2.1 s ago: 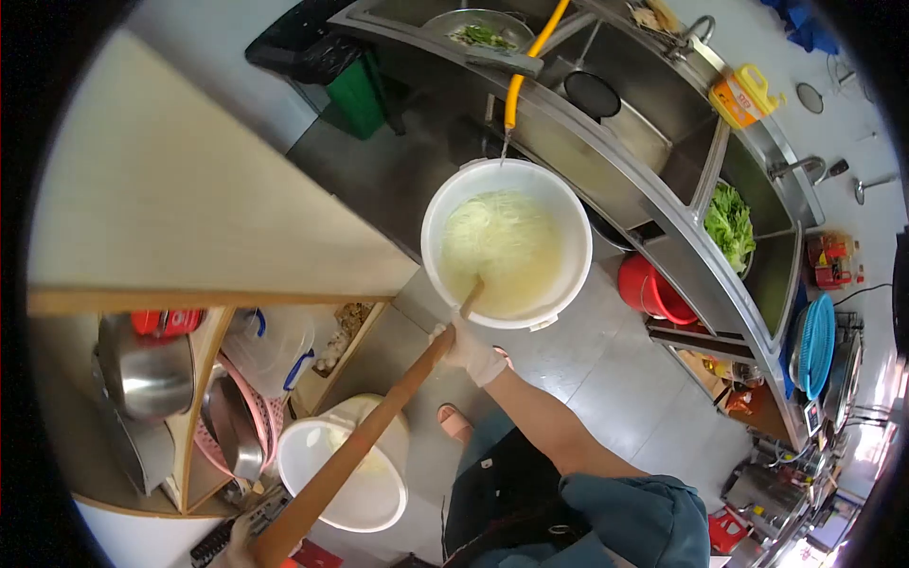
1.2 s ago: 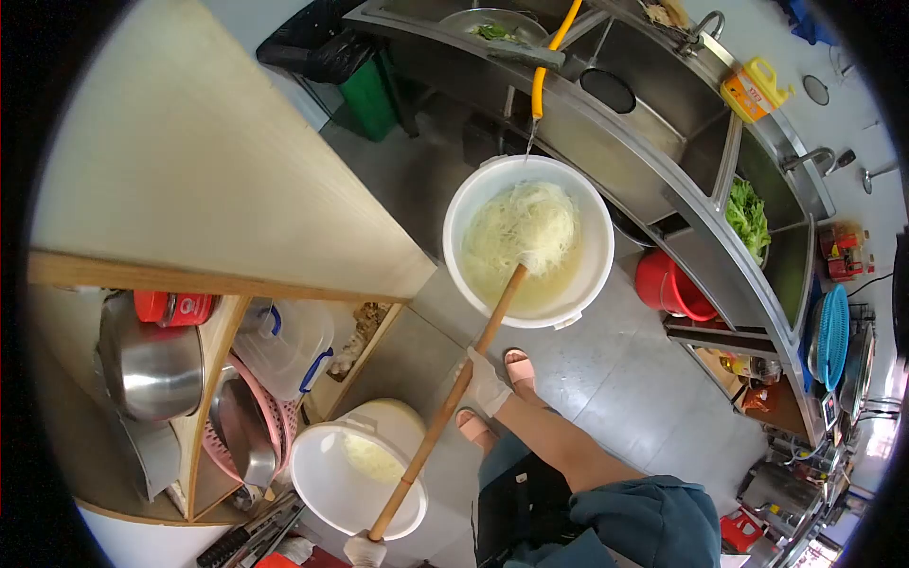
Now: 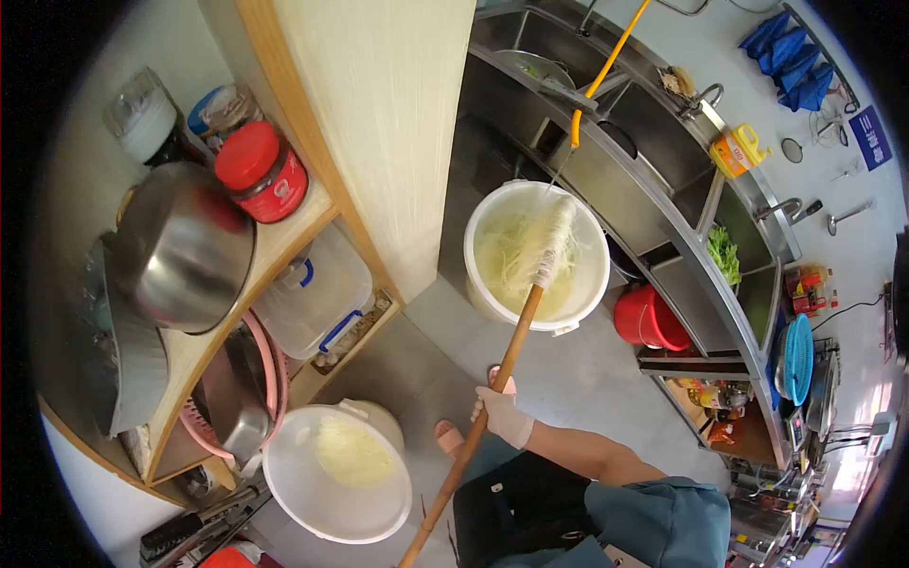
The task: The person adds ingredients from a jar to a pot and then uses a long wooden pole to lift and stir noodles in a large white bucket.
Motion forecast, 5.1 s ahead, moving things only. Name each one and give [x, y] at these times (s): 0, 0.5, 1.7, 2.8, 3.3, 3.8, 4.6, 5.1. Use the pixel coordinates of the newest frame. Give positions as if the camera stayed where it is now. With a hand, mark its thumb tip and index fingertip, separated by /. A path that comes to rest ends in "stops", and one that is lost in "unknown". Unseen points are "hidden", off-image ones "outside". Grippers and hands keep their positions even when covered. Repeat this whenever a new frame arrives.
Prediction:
long wooden pole: [494, 393] hidden [500, 338] [473, 385] [491, 390] [501, 392] [515, 410] [517, 420]
bunch of pale noodles: [531, 253] hidden [591, 222] [538, 246] [535, 247] [539, 250] [527, 249] [527, 256]

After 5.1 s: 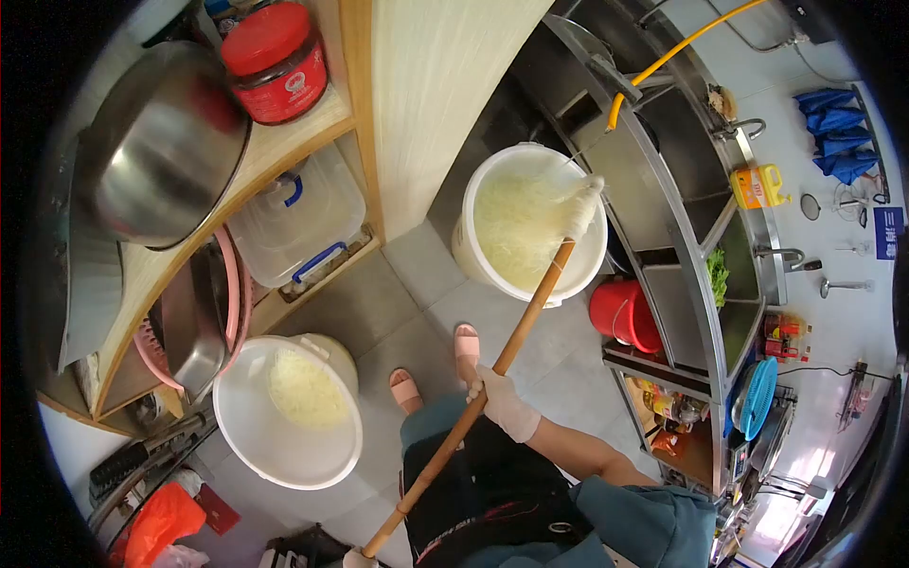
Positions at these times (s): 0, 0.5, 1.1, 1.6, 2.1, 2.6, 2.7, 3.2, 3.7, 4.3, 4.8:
long wooden pole: [487, 390] [492, 392] [485, 392] [489, 371] [493, 349] [498, 325] [498, 329] [476, 343] [470, 354] [488, 378] [494, 390]
bunch of pale noodles: [534, 223] [536, 224] [530, 226] [544, 219] [556, 213] [568, 208] [568, 211] [540, 213] [532, 216] [545, 222] [545, 226]
right hand: [479, 366]/[481, 376] [479, 374]/[482, 382] [468, 384]/[471, 391] unknown

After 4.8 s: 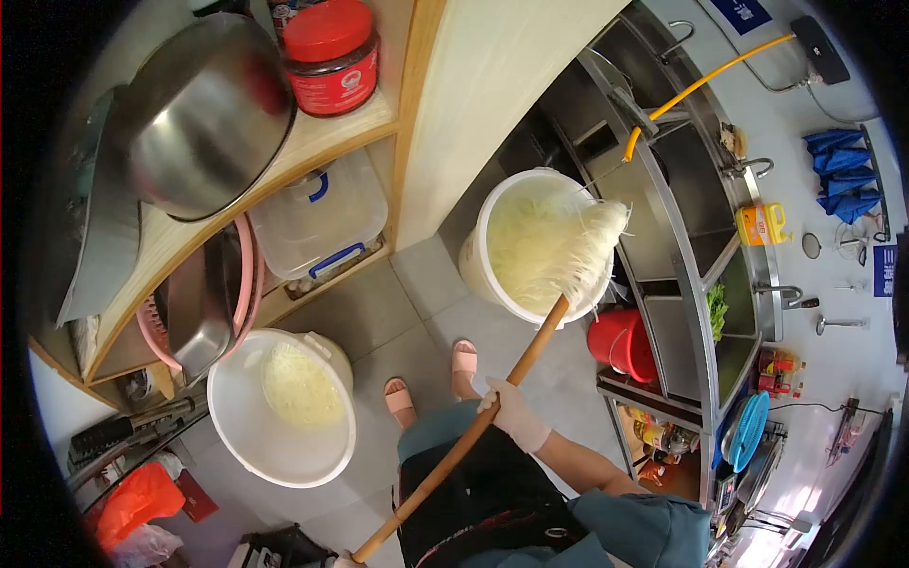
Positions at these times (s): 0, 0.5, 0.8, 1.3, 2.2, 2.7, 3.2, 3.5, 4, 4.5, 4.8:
long wooden pole: [494, 403] [502, 414] [485, 412] [502, 418] [493, 408] [511, 364] [536, 299] [496, 293] [469, 327] [468, 363] [480, 373]
bunch of pale noodles: [557, 248] [556, 252] [540, 248] [550, 253] [545, 250] [584, 237] [623, 225] [586, 231] [562, 238] [544, 239] [558, 240]

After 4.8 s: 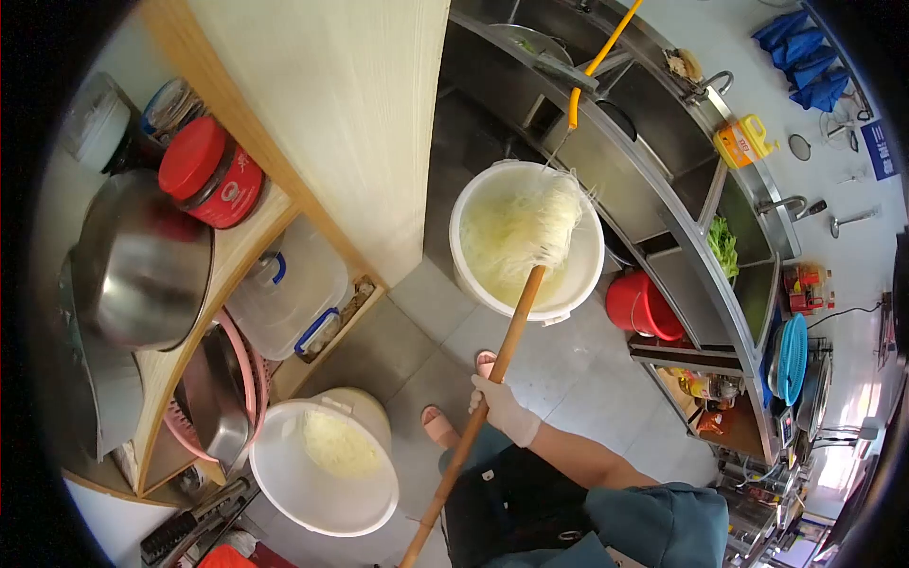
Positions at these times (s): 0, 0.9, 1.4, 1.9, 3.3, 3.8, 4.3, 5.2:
long wooden pole: [490, 390] [503, 422] [503, 426] [507, 421] hidden [480, 312] [466, 333] [483, 387]
bunch of pale noodles: [530, 234] [521, 243] [523, 245] [528, 235] hidden [570, 223] [550, 229] [534, 236]
left hand: outside/[401, 567] outside outside outside unknown
right hand: [476, 378]/[481, 384] [486, 401]/[492, 411] [489, 403]/[495, 410] [479, 421]/[486, 430] unknown

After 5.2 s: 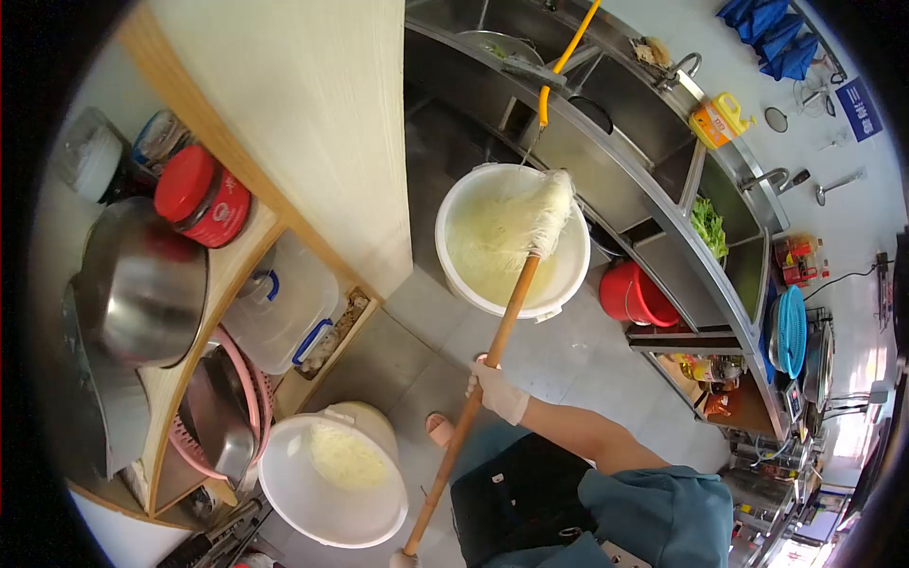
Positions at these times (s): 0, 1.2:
long wooden pole: [480, 386] [503, 423]
left hand: [412, 552]/[408, 552] outside
right hand: [471, 365]/[479, 368] [479, 404]/[485, 411]

